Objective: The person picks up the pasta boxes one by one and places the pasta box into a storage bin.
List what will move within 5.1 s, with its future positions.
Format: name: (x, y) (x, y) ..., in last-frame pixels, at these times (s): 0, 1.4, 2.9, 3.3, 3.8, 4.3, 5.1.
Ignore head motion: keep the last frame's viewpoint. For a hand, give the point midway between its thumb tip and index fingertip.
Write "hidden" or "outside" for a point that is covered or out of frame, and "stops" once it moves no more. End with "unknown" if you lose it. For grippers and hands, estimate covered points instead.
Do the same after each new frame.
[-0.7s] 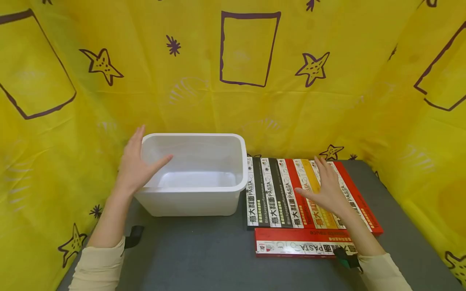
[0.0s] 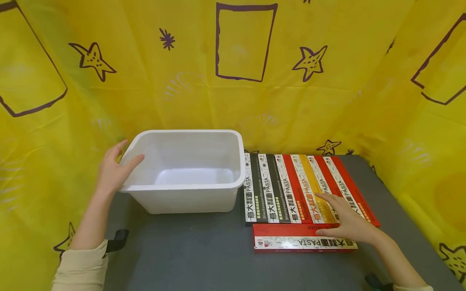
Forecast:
red pasta box: (303, 238) (303, 237) (294, 239) (285, 221) (261, 191) (236, 163) (207, 163)
left hand: (128, 146) (138, 155) unknown
right hand: (315, 214) (327, 241) (321, 243) (316, 224) (296, 196) (269, 166) (229, 154)

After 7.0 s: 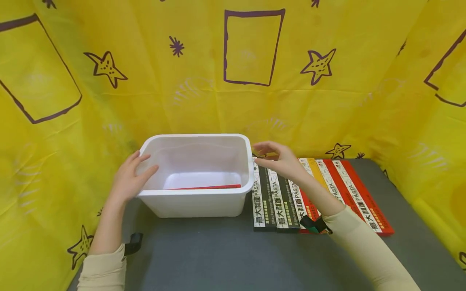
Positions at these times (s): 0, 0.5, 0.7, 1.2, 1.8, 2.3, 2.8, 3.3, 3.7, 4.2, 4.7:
red pasta box: (361, 194) (361, 194) (361, 194) (361, 194) (361, 194) (361, 194) (356, 190) (356, 190) (359, 191) (363, 190) (364, 178)
right hand: (252, 155) (282, 171) (293, 176) (317, 185) (345, 194) (361, 208) (369, 218) (370, 219) (374, 218) (380, 211) (383, 200)

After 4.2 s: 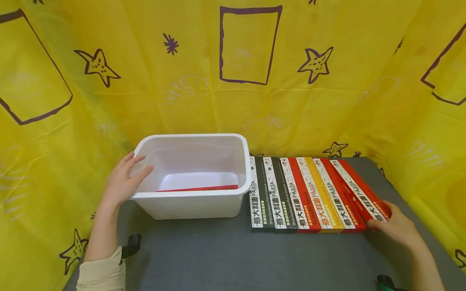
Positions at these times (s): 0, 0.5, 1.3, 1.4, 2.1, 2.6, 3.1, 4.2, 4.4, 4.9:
red pasta box: (362, 191) (363, 179) (328, 161) (322, 160) (284, 150) (251, 151) (222, 157) (199, 171) (199, 180) (199, 180)
right hand: (378, 210) (380, 199) (348, 180) (343, 177) (308, 166) (278, 158) (246, 155) (209, 164) (210, 157) (229, 152)

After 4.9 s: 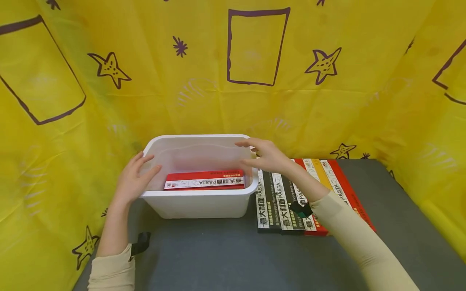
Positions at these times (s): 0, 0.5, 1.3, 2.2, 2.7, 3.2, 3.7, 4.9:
right hand: (235, 153) (262, 160) (296, 187) (324, 201) (342, 207) (353, 218) (351, 218) (360, 216)

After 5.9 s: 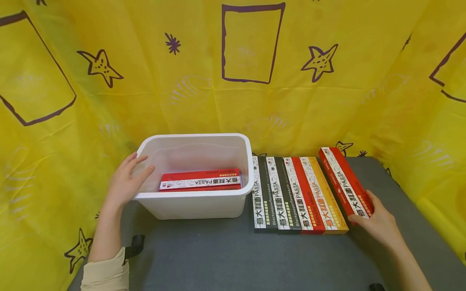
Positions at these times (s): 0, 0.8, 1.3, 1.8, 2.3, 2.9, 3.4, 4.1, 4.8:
red pasta box: (347, 182) (326, 169) (309, 162) (287, 156) (261, 156) (229, 164) (212, 176) (203, 186) (200, 187)
right hand: (359, 203) (340, 189) (326, 182) (308, 176) (288, 172) (255, 162) (227, 167) (210, 179) (231, 166)

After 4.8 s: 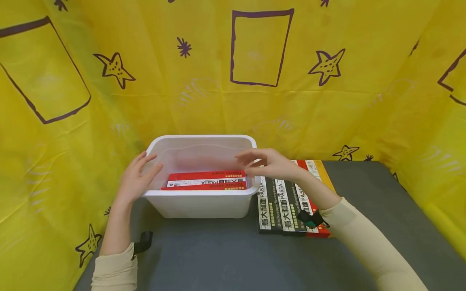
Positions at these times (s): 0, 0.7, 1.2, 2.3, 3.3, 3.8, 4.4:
yellow pasta box: (322, 175) (322, 175) (322, 175) (322, 175) (322, 175) (328, 189) (328, 188)
right hand: (238, 166) (269, 173) (285, 186) (323, 197) (334, 209) (331, 215) (330, 214)

